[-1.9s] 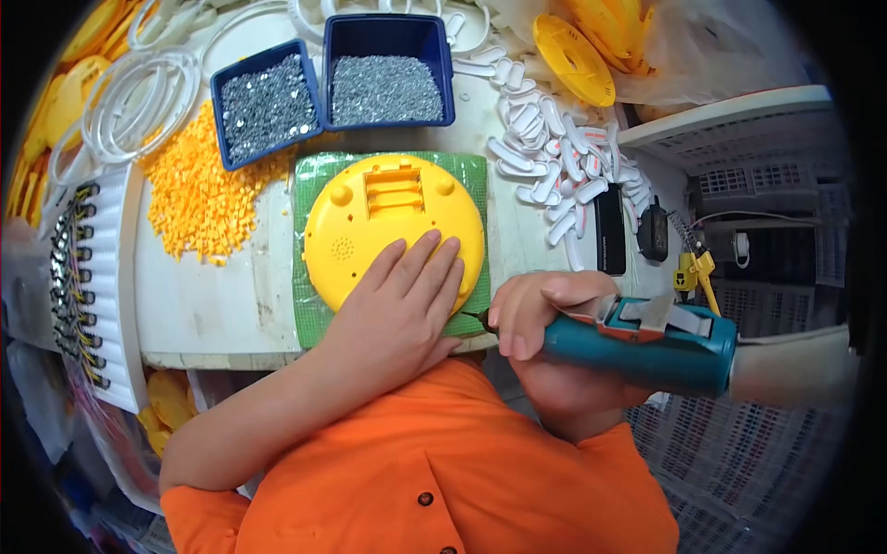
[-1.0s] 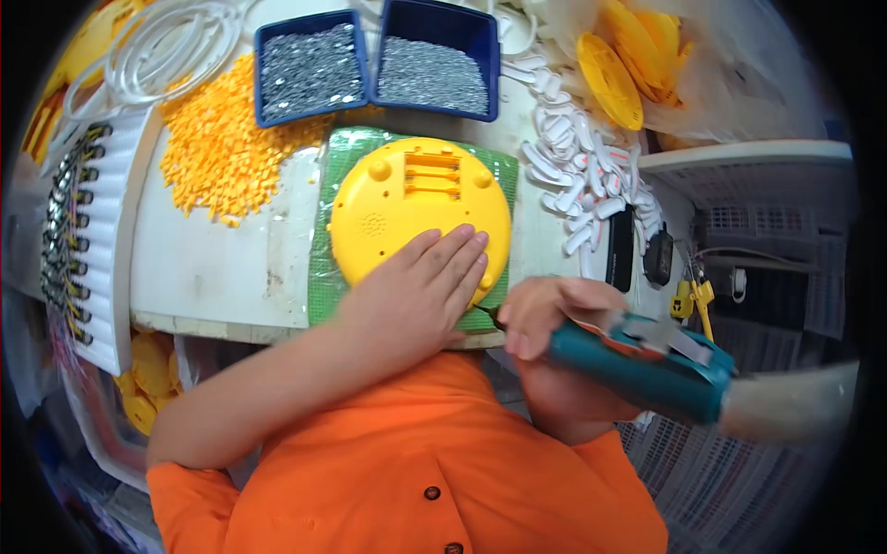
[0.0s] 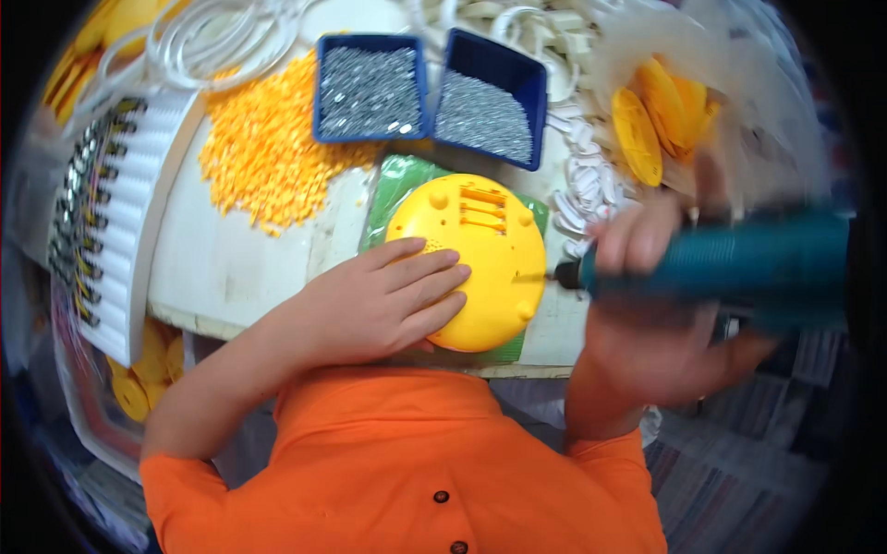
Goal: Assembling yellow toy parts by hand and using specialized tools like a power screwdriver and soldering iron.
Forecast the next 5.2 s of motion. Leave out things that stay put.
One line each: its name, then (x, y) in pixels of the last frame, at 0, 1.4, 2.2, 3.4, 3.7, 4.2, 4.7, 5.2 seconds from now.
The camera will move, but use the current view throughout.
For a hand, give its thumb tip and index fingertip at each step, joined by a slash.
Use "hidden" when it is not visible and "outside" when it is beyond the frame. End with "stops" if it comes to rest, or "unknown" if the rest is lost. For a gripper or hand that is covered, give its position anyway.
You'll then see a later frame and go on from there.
assembled round yellow toy: (467, 262) (429, 345) (161, 413) hidden hidden hidden hidden hidden
teal power screwdriver: (714, 267) (695, 119) stops
round yellow toy base plate: hidden hidden hidden (113, 17) (113, 17) hidden (444, 344) (461, 274)
left hand: (424, 335)/(460, 298) (392, 386)/(423, 368) (173, 437)/(162, 450) (73, 104)/(79, 84) (134, 42)/(118, 50) unknown
right hand: (773, 338)/(708, 150) (554, 252)/(534, 232) (523, 186)/(508, 182) (431, 252)/(427, 247) (414, 259)/(415, 255) (420, 256)/(419, 253) (524, 418)/(462, 345) (505, 304)/(511, 275)

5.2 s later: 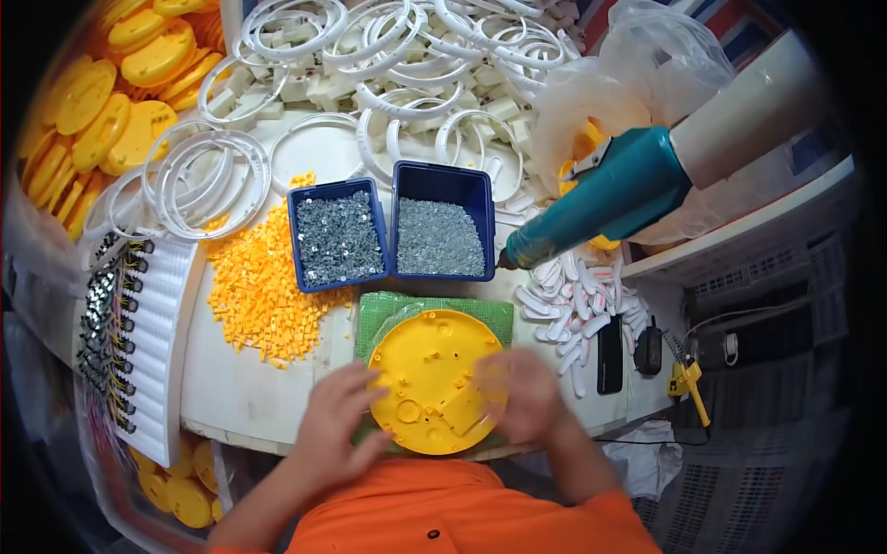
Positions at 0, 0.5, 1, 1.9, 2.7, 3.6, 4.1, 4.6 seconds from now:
round yellow toy base plate: (437, 381) (435, 381) (439, 383) (425, 389) (421, 390) stops
left hand: (387, 433)/(381, 390) (398, 450)/(395, 425) (396, 450)/(389, 431) (419, 424)/(408, 361) (410, 416)/(425, 368) (417, 245)/(415, 239) (392, 375)/(391, 367) (390, 383)/(385, 375)
right hand: (482, 397)/(482, 371) (586, 235)/(587, 230) (596, 245)/(612, 223) (445, 400)/(446, 395) (486, 355)/(485, 349) (478, 258)/(477, 246) (433, 367)/(435, 361) (444, 367)/(443, 357)

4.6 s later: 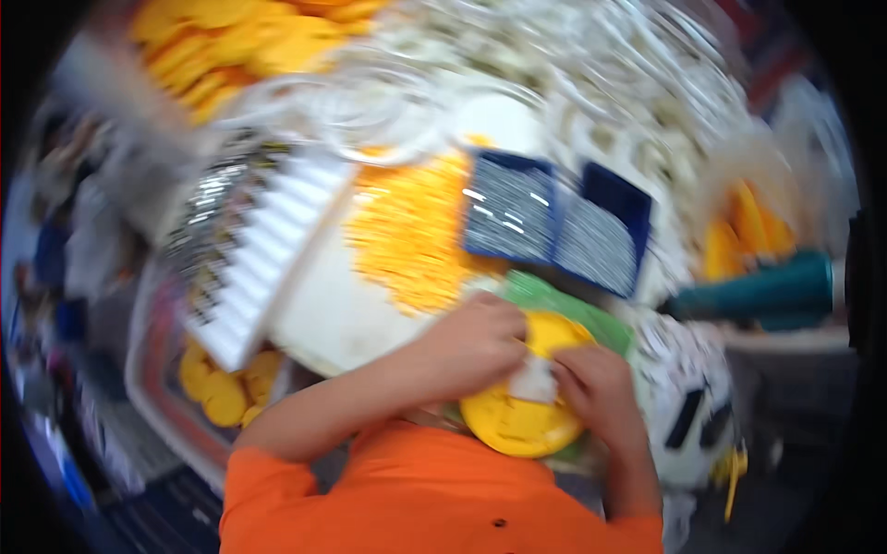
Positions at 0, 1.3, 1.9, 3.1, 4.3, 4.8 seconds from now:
teal power screwdriver: (755, 295) (755, 295) (755, 295) (671, 422) (680, 391) (682, 385)
round yellow toy base plate: (529, 385) (538, 387) (535, 385) (540, 367) (536, 383) (537, 383)
left hand: (512, 369)/(512, 359) (508, 391)/(512, 382) (495, 405)/(505, 398) (553, 394)/(575, 339) (492, 429)/(517, 396) (494, 428)/(517, 401)
right hand: (564, 373)/(567, 363) (608, 372)/(608, 361) (546, 414)/(555, 405) (682, 429)/(642, 368) (689, 396)/(624, 329) (706, 411)/(640, 323)

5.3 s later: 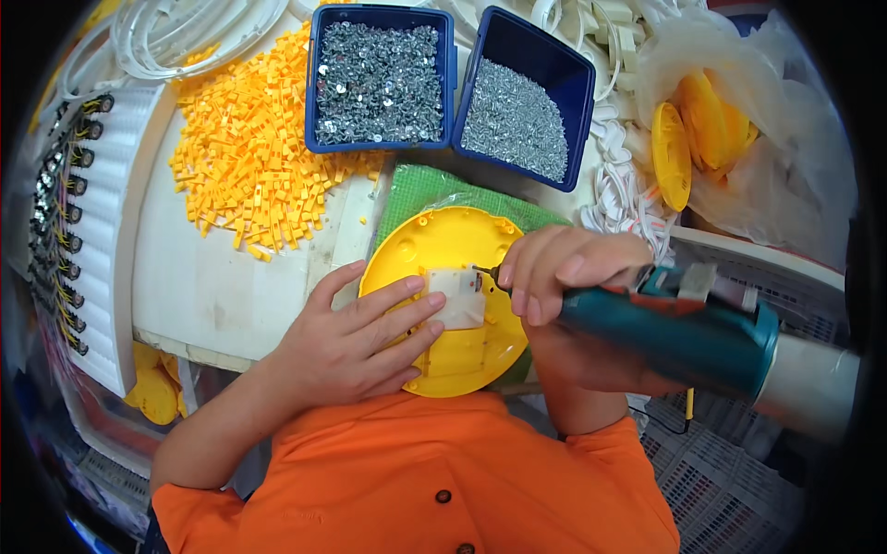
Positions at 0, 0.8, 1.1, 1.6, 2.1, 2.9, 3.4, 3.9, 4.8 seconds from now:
teal power screwdriver: (660, 328) (608, 362) (582, 450) (541, 485) (746, 354) (780, 292) stops
small speaker with wires and circuit board: hidden hidden hidden hidden hidden (32, 290) (336, 333) (377, 323) (418, 312)
left hand: (411, 370)/(429, 332) (416, 363)/(422, 336) (414, 363)/(404, 339) (417, 364)/(393, 350) (386, 341)/(369, 339) (32, 286)/(24, 283) (314, 326)/(326, 315) (472, 395)/(527, 379) (381, 100)/(373, 81)
right hand: (710, 371)/(587, 270) (597, 363)/(530, 315) (514, 425)/(517, 402) (553, 475)/(498, 409) (756, 412)/(747, 256) (709, 345)/(734, 307) (408, 353)/(365, 326) (448, 364)/(430, 339) (442, 318)/(442, 297)

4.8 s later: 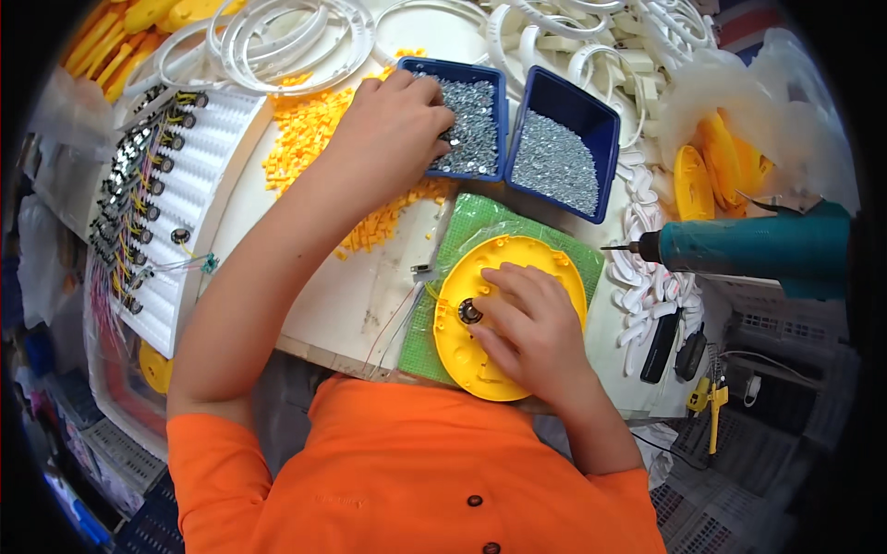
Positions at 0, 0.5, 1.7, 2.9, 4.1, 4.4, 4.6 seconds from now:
teal power screwdriver: (755, 247) (757, 230) (688, 340) (634, 303) (661, 372) (667, 369) (670, 358)
left hand: (449, 139)/(444, 123) (452, 174)/(453, 164) (437, 150)/(438, 123) (464, 360)/(450, 348) (471, 334)/(473, 322) (476, 340)/(472, 318) (449, 369)/(442, 342)
right hand: (488, 325)/(489, 305) (803, 310)/(721, 157) (733, 381)/(661, 274) (687, 339)/(574, 229) (623, 369)/(604, 324) (640, 349)/(612, 321) (685, 380)/(629, 299)

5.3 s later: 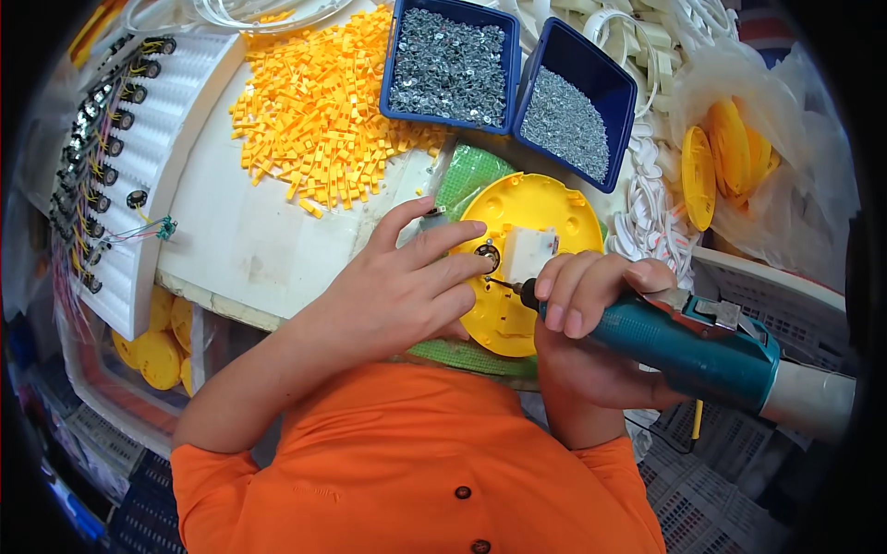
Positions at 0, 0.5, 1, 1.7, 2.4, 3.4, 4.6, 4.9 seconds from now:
teal power screwdriver: (665, 341) (656, 357) (719, 326) (756, 186) stops
small speaker with wires and circuit board: (486, 258) (488, 256) (491, 259) (491, 259) (475, 251) (512, 266) (483, 226) (483, 226)
yellow soldering iron: (697, 418) (697, 418) (697, 418) (697, 418) (697, 418) (734, 405) (624, 389) (596, 371)
left hand: (459, 332)/(440, 306) (455, 326)/(453, 298) (443, 303)/(432, 245) (352, 271)/(375, 256) (380, 259)/(393, 257) (352, 264)/(366, 258) (462, 283)/(472, 282) (469, 268)/(469, 270)
right hand: (706, 394)/(646, 253) (653, 362)/(603, 291) (751, 403)/(709, 199) (652, 343)/(666, 312) (673, 390)/(665, 382) (660, 387)/(664, 348) (559, 409)/(599, 372) (540, 401)/(584, 374)

